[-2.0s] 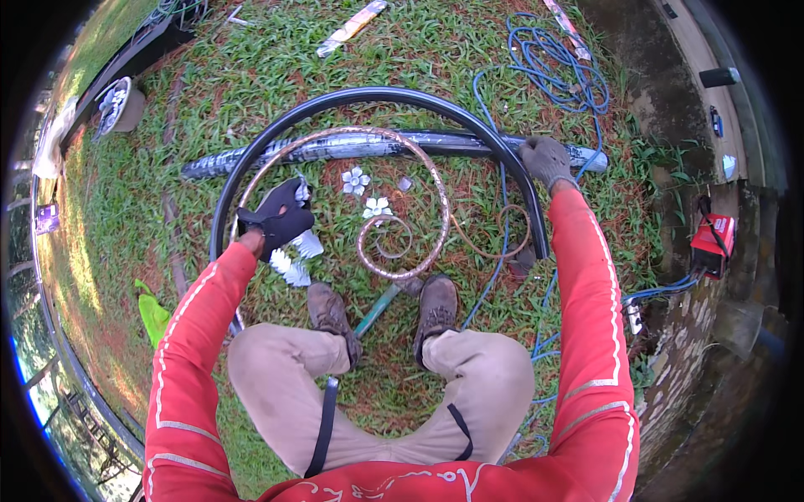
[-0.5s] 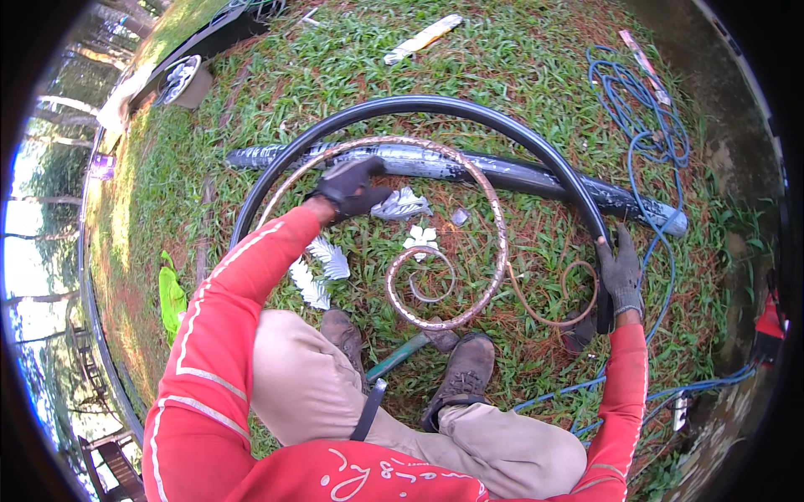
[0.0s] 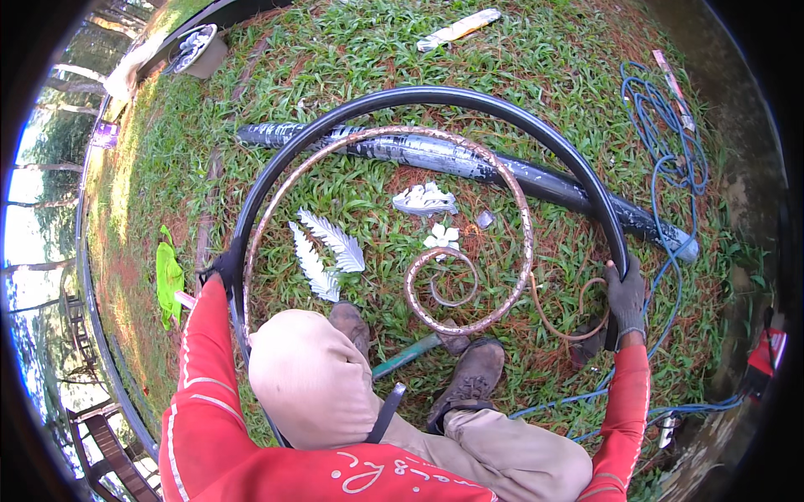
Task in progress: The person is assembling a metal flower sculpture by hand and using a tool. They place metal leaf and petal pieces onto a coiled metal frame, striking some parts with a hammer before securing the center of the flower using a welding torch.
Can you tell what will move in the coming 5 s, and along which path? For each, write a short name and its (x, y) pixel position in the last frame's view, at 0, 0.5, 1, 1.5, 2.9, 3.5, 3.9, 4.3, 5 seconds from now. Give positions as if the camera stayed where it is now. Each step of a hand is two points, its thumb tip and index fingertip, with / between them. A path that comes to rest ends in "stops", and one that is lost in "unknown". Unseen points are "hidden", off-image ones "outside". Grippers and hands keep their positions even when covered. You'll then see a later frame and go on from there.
black arched metal frame with copper spiral: (427, 95) (459, 81) stops
hammer with green handle: (425, 346) (425, 346) (425, 346) (436, 344) (436, 319) (540, 225) (513, 173) (514, 143) (493, 167)
small silver metal leaf: (425, 198) (425, 198) (425, 198) (443, 200) (449, 200) (494, 161) (482, 160) (487, 161) (472, 158)
left hand: (239, 235)/(238, 249) (276, 217)/(280, 245) (288, 212)/(279, 222) (424, 212)/(434, 183) (433, 208)/(448, 186) (480, 166)/(488, 141) (477, 162)/(474, 144) (470, 163)/(476, 145) (469, 163)/(470, 146)
right hand: (613, 263)/(627, 257) (654, 259)/(665, 258) (660, 260)/(672, 263) (472, 346)/(474, 324) (431, 328)/(427, 318) (515, 257)/(529, 219) (510, 196)/(524, 172) (509, 171)/(525, 134) (499, 194)/(508, 158)

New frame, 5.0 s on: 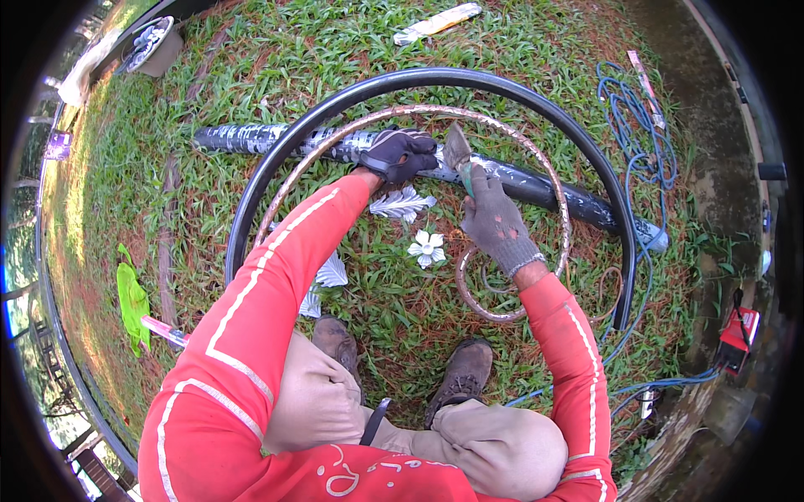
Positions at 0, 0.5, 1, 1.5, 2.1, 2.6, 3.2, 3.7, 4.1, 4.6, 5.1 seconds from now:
hammer with green handle: (467, 172) (488, 170) (459, 172) (481, 172) (461, 303) (479, 188) (437, 316) (426, 347) stops
small silver metal leaf: (440, 161) (448, 159) (440, 157) (446, 162) (450, 159) (441, 160) (459, 163) (466, 212) stops
small silver metal leaf: (401, 203) (401, 203) (401, 203) (401, 203) (401, 203) (401, 203) (401, 203) (406, 201) (411, 199) (409, 200) (438, 168)
left hand: (435, 164)/(434, 145) (434, 162)/(434, 147) (434, 162)/(433, 149) (434, 163)/(433, 148) (431, 165)/(430, 130) (436, 153)/(420, 138) (450, 175)/(455, 142) (453, 227)/(458, 193) (415, 220)/(415, 191) (390, 206)/(388, 192) (419, 185)/(425, 155)
right hand: (471, 199)/(480, 162) (486, 197)/(500, 160) (465, 202)/(471, 168) (478, 201)/(491, 165) (465, 322)/(477, 282) (480, 222)/(494, 184) (448, 337)/(449, 299) (438, 367)/(434, 347) stops

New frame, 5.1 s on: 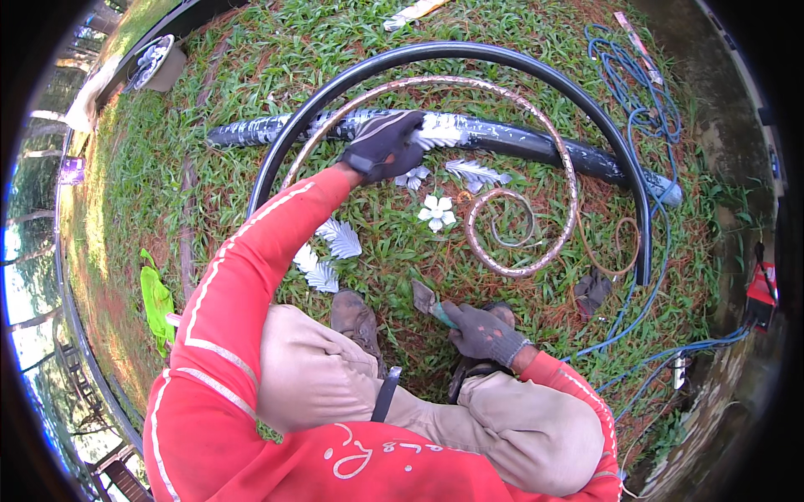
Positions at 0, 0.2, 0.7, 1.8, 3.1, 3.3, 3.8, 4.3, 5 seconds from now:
hammer with green handle: (441, 314) (439, 310) (495, 134) (467, 122) (466, 244) (450, 281) (481, 207) (491, 158) (523, 165)
small silver metal leaf: (436, 131) (459, 123) (455, 124) (444, 128) (461, 130) (478, 153) (465, 170) stops
long silver metal leaf: (339, 237) (339, 237) (339, 237) (339, 237) (339, 237) (339, 237) (339, 237) (333, 243) (474, 114)
left hand: (419, 148)/(422, 121) (441, 132)/(444, 112) (438, 131)/(435, 108) (436, 136)/(430, 114) (440, 142)/(445, 120) (450, 165)/(457, 142) (382, 189)/(382, 175) (320, 235)/(324, 212) (452, 112)/(456, 90)
right hand: (454, 334)/(449, 309) (453, 331)/(446, 304) (500, 163)/(504, 123) (477, 154)/(478, 116) (473, 268)/(479, 225) (458, 301)/(458, 264) (482, 232)/(488, 193) (492, 181)/(499, 147) (511, 177)/(522, 154)

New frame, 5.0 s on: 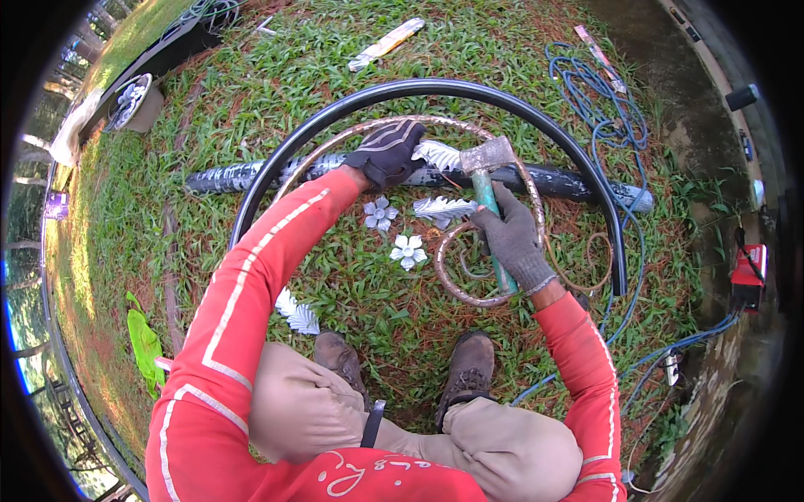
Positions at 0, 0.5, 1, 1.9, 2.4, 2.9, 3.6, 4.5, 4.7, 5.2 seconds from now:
hammer with green handle: (487, 198) (463, 178) (449, 155) (429, 166) (454, 167) (438, 164) (460, 229) (420, 311) (420, 316) (418, 303)
long silver metal leaf: (435, 154) (429, 154) (417, 156) (423, 161) (419, 165) (415, 165) (426, 166) (355, 226) (344, 243) (350, 242)
left hand: (415, 152)/(418, 130) (425, 182)/(423, 135) (403, 170)/(403, 142) (404, 174)/(402, 135) (391, 173)/(387, 160) (391, 175)/(389, 160) (387, 158)/(380, 134) (316, 235)/(330, 208) (301, 261)/(316, 231) (287, 302)/(297, 288)
right hand: (476, 212)/(486, 186) (471, 206)/(477, 171) (452, 190)/(459, 148) (444, 199)/(440, 166) (465, 196)/(467, 158) (451, 197)/(447, 161) (465, 256)/(471, 215) (430, 339)/(426, 301) (431, 342)/(425, 305) (426, 330)/(427, 290)

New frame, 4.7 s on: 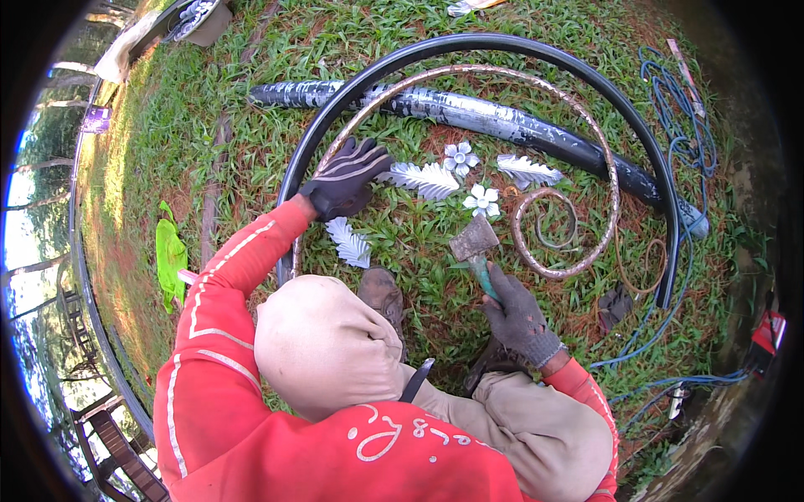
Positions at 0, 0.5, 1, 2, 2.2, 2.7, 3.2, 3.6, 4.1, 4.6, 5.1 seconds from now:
hammer with green handle: (484, 270) (486, 255) (529, 228) (577, 139) (569, 120) (546, 136) (548, 138) (554, 138) (559, 143) (547, 131) (553, 161)
long silver metal leaf: (348, 242) (346, 246) (445, 136) (540, 115) (537, 114) (528, 120) (522, 118) (516, 117) (517, 120) (513, 121) (509, 120)
left hand: (365, 188)/(390, 159) (337, 230)/(351, 217) (407, 161)/(422, 114) (516, 122)/(514, 95) (517, 122)/(515, 98) (510, 126)/(515, 108) (503, 125)/(510, 108) (484, 120)/(485, 103) (485, 120)/(480, 111) (481, 120)/(482, 108) (484, 120)/(485, 99)
right hand: (487, 300)/(492, 259) (487, 286)/(497, 244) (519, 259)/(541, 221) (577, 167)/(588, 134) (567, 152)/(578, 116) (558, 165)/(561, 131) (559, 172)/(560, 136) (563, 170)/(568, 135) (568, 170)/(572, 136) (557, 167)/(557, 134) (557, 196)/(563, 161)

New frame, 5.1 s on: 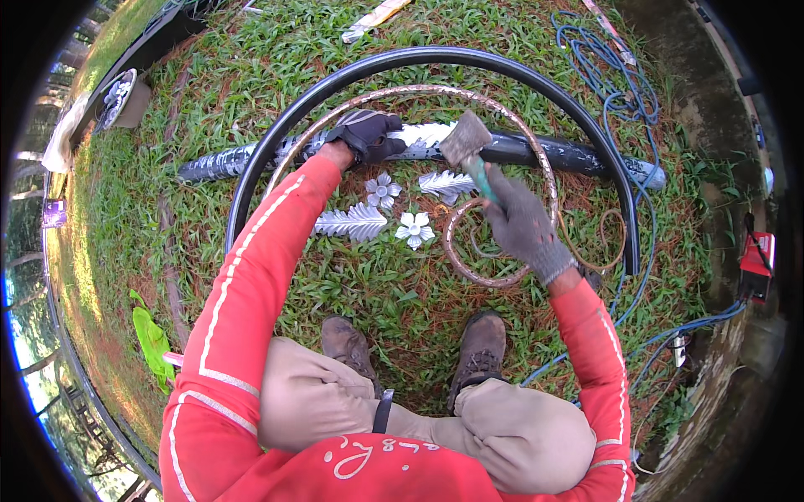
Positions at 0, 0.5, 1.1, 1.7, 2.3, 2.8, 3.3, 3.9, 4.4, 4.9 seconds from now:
hammer with green handle: (477, 171) (418, 313) (417, 298) stops
small silver metal leaf: (447, 186) (447, 186) (447, 186) (446, 184) (441, 185) (450, 158) (442, 142) (531, 147) (583, 274) (554, 297)
small silver metal leaf: (446, 182) (446, 182) (446, 182) (444, 180) (440, 181) (449, 156) (440, 131) (486, 144) (572, 264) (551, 293)
long silver metal leaf: (425, 139) (450, 135) (355, 226) (348, 249) (357, 253) stops
left hand: (401, 144)/(400, 121) (404, 149)/(418, 120) (312, 221)/(336, 196) (314, 265)/(332, 220) (350, 280)/(358, 233) (366, 230)/(364, 198) (457, 146)/(466, 131) (505, 126)/(511, 131) (578, 249)/(579, 254) (559, 279)/(554, 282)
right hand: (489, 206)/(488, 168) (429, 338)/(420, 307) (426, 323)/(423, 296) (471, 178)/(456, 165) (458, 179)/(453, 173) (462, 162)/(453, 150) (439, 153)/(448, 124) (546, 154)/(546, 137) (595, 282)/(588, 255) (568, 298)/(563, 283)

